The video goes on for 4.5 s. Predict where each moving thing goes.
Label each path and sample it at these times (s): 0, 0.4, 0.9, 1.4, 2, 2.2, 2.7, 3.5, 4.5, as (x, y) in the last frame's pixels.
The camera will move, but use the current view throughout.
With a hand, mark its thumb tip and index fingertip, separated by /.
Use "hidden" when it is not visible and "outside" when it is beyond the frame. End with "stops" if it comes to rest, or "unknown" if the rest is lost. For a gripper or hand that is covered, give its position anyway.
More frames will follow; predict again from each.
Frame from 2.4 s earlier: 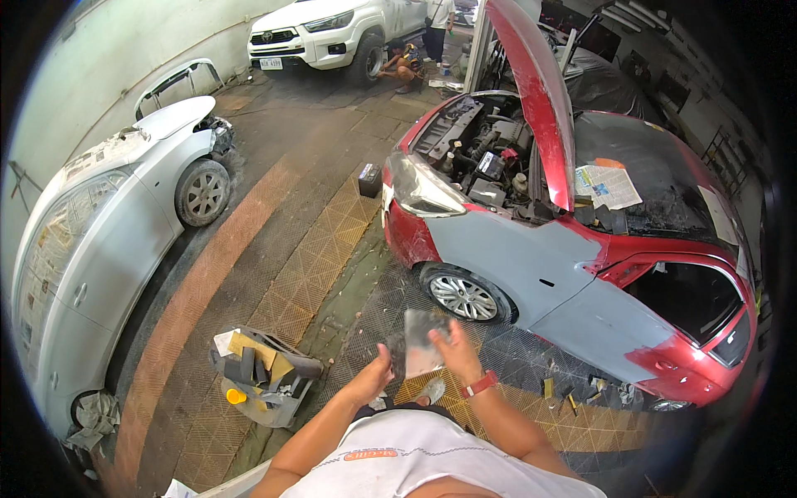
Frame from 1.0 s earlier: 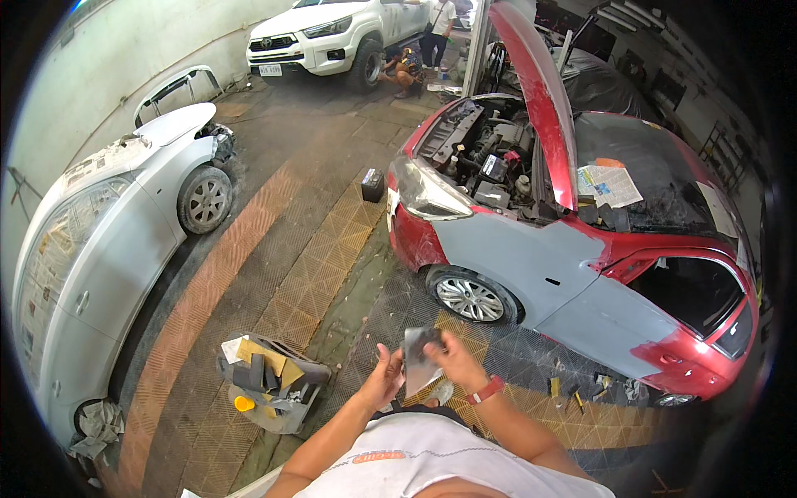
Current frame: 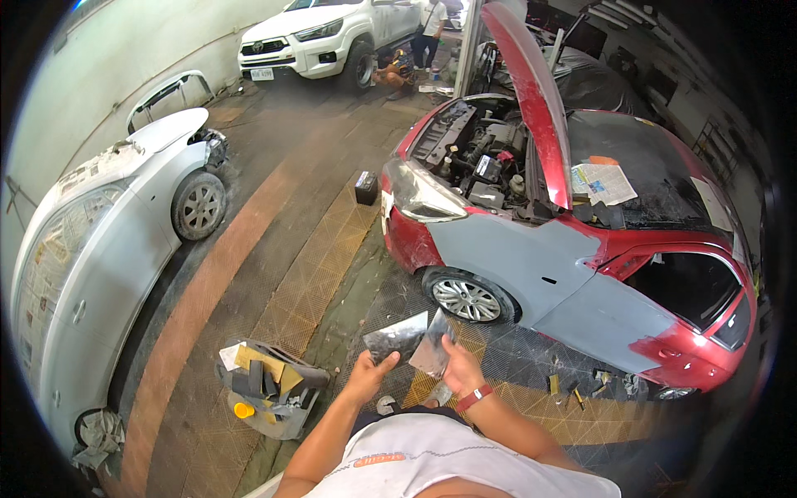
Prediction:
dark mottled metal putty spreader: (396, 339) (398, 345) (387, 350) (397, 359) (372, 335) (388, 356) (379, 349) (386, 365) (381, 353)
pink-stained metal putty spreader: (432, 346) (421, 364) (417, 343) (438, 322) (389, 320) (446, 348) (417, 334) (411, 358) (414, 348)
left hand: (399, 355)/(396, 341) (409, 360)/(411, 367) (399, 364)/(397, 373) (394, 365)/(390, 366) (378, 349)/(373, 340) (383, 359)/(377, 343) (371, 348)/(365, 339) (400, 369)/(403, 367) (390, 356)/(399, 366)
right hand: (445, 336)/(436, 335) (418, 349)/(426, 338) (420, 330)/(425, 324) (442, 311)/(449, 308) (409, 343)/(392, 316) (446, 339)/(444, 329) (419, 346)/(416, 349) (416, 349)/(422, 335) (418, 340)/(425, 338)

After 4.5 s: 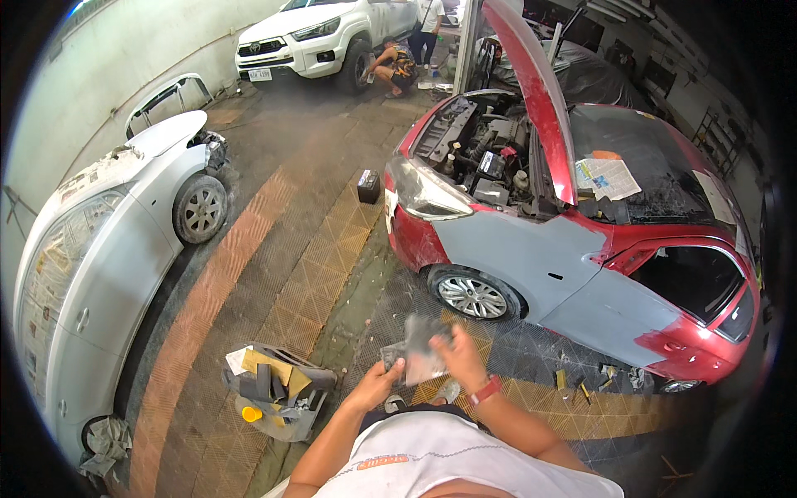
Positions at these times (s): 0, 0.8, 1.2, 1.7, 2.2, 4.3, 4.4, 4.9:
pink-stained metal putty spreader: (426, 349) (426, 355) (411, 384) (449, 315) (412, 382) (428, 359) (424, 363) (437, 356)
left hand: (403, 357)/(411, 367) (410, 360)/(418, 367) (405, 367)/(397, 338) (402, 360)/(412, 355) (398, 355)/(390, 333) (416, 370)/(419, 379) (416, 369)/(419, 378) (400, 353)/(395, 332)
right hand: (430, 341)/(437, 338) (430, 344)/(436, 333) (413, 369)/(405, 361) (455, 306)/(459, 301) (414, 368)/(406, 360) (432, 344)/(439, 333) (429, 346)/(436, 335) (435, 340)/(426, 333)

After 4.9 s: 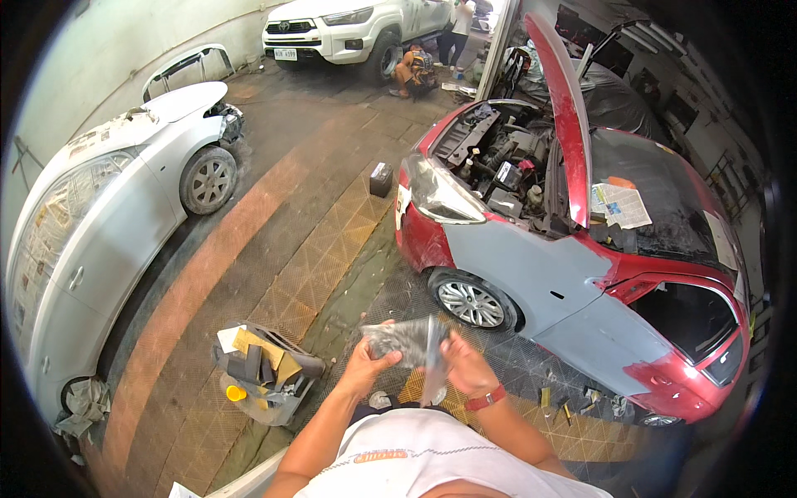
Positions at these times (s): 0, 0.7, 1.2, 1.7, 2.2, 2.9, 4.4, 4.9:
dark mottled metal putty spreader: (397, 341) (403, 341) (398, 346) (407, 349) (393, 349) (399, 354) (393, 360) (365, 332)
pink-stained metal putty spreader: (436, 360) (447, 320) (418, 380) (450, 329) (411, 378) (436, 338) (416, 354) (416, 333)
left hand: (400, 353)/(396, 331) (406, 349)/(412, 354) (403, 358)/(398, 333) (412, 355)/(414, 372) (402, 364)/(395, 338) (395, 353)/(410, 357) (406, 364)/(402, 369) (367, 339)/(360, 337)
right hand: (436, 344)/(427, 336) (443, 319)/(451, 313) (430, 348)/(419, 343) (451, 325)/(451, 319) (424, 354)/(418, 347) (434, 332)/(444, 331) (422, 333)/(433, 328) (424, 352)/(415, 335)

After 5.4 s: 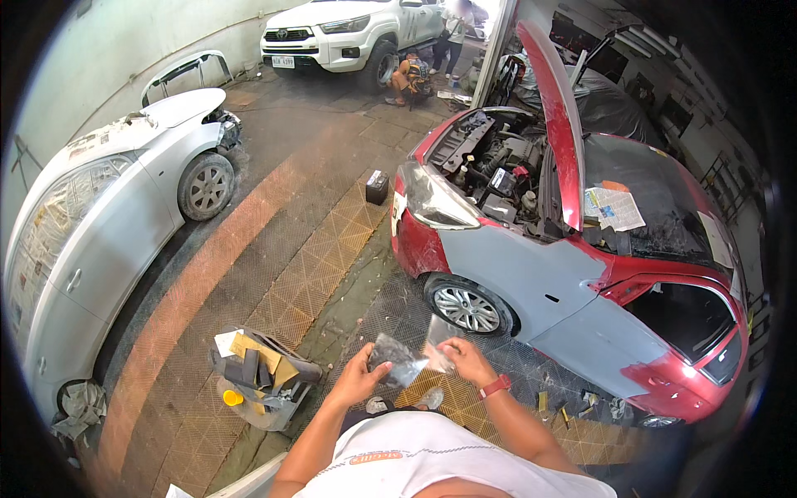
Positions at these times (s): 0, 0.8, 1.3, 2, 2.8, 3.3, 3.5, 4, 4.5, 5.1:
dark mottled metal putty spreader: (397, 361) (365, 336) (385, 344) (374, 300) (331, 211) (299, 180) (254, 166) (263, 148) (275, 117) (316, 91)
pink-stained metal putty spreader: (441, 344) (416, 360) (416, 353) (412, 293) (371, 226) (319, 187) (301, 172) (299, 157) (313, 114) (332, 97)
left hand: (391, 364)/(386, 351) (356, 335)/(354, 329) (375, 339)/(373, 332) (364, 293)/(364, 295) (325, 205)/(323, 206) (292, 174)/(293, 178) (248, 160)/(249, 164) (255, 144)/(256, 149) (270, 112)/(269, 116) (314, 87)/(314, 94)
right hand: (443, 349)/(441, 345) (421, 363)/(423, 367) (411, 354)/(415, 359) (414, 294)/(409, 302) (375, 226)/(374, 234) (314, 184)/(318, 194) (303, 170)/(304, 176) (304, 150)/(306, 149) (318, 109)/(319, 110) (336, 93)/(340, 94)

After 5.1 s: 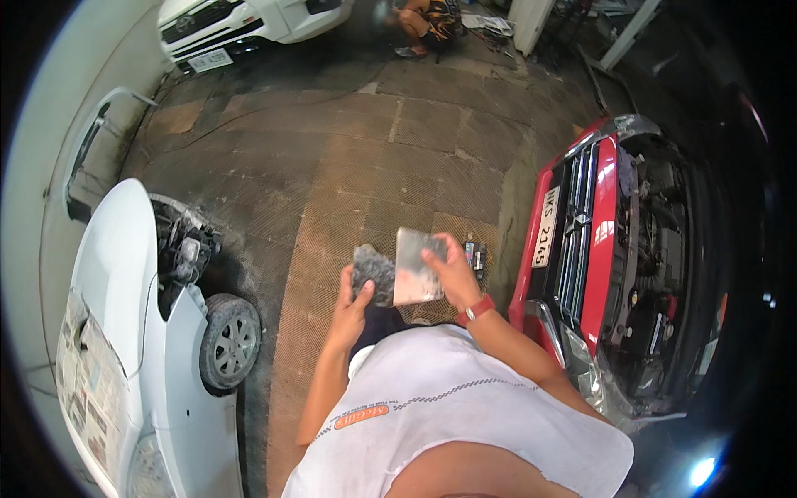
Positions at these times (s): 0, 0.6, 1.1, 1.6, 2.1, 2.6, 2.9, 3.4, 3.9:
dark mottled metal putty spreader: (375, 276) (343, 159) (351, 114) (424, 56) (452, 30) (461, 2) outside outside hidden
pink-stained metal putty spreader: (420, 266) (379, 151) (369, 123) (441, 73) (465, 31) (477, 13) outside outside outside
left hand: (369, 280)/(363, 265) (342, 163)/(350, 170) (359, 116)/(365, 125) (430, 56)/(430, 68) (452, 28)/(449, 29) outside/(468, 11) outside outside outside
right hand: (426, 250)/(430, 241) (376, 143)/(385, 139) (379, 105)/(385, 104) (447, 62)/(450, 65) (470, 23)/(469, 25) (480, 8)/(483, 15) outside outside outside

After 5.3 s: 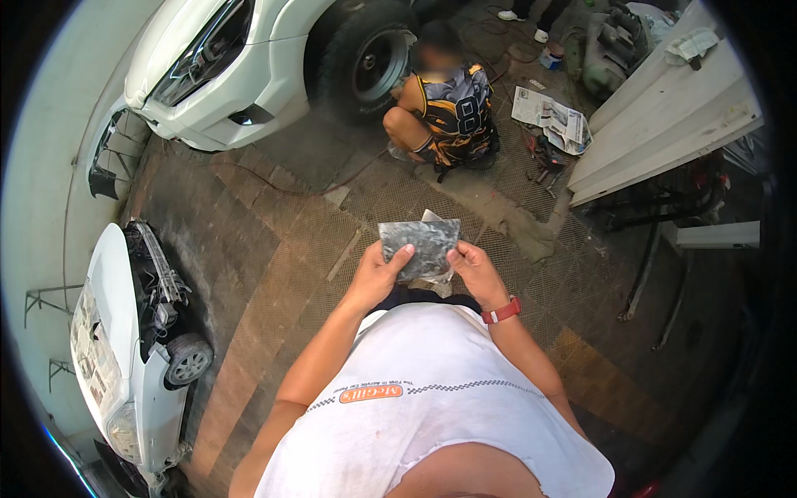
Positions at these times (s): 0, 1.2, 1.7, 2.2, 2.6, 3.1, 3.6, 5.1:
dark mottled metal putty spreader: (420, 248) (514, 307) (513, 312) (516, 320) (515, 316) (528, 320) (524, 317) (520, 320)
pink-stained metal putty spreader: (433, 217) (508, 331) (506, 331) (509, 340) (509, 339) (525, 344) (522, 341) (518, 342)
left hand: (409, 245)/(414, 248) (394, 439)/(434, 428) (392, 439)/(408, 436) (422, 403)/(417, 385) (389, 427)/(384, 401) (389, 393)/(398, 378) (398, 430)/(412, 422) (430, 357)/(447, 348)
right hand: (448, 251)/(439, 256) (513, 312)/(520, 320) (514, 313)/(520, 319) (518, 321)/(524, 328) (517, 320)/(524, 327) (530, 323)/(537, 332) (528, 320)/(538, 327) (522, 322)/(531, 332)

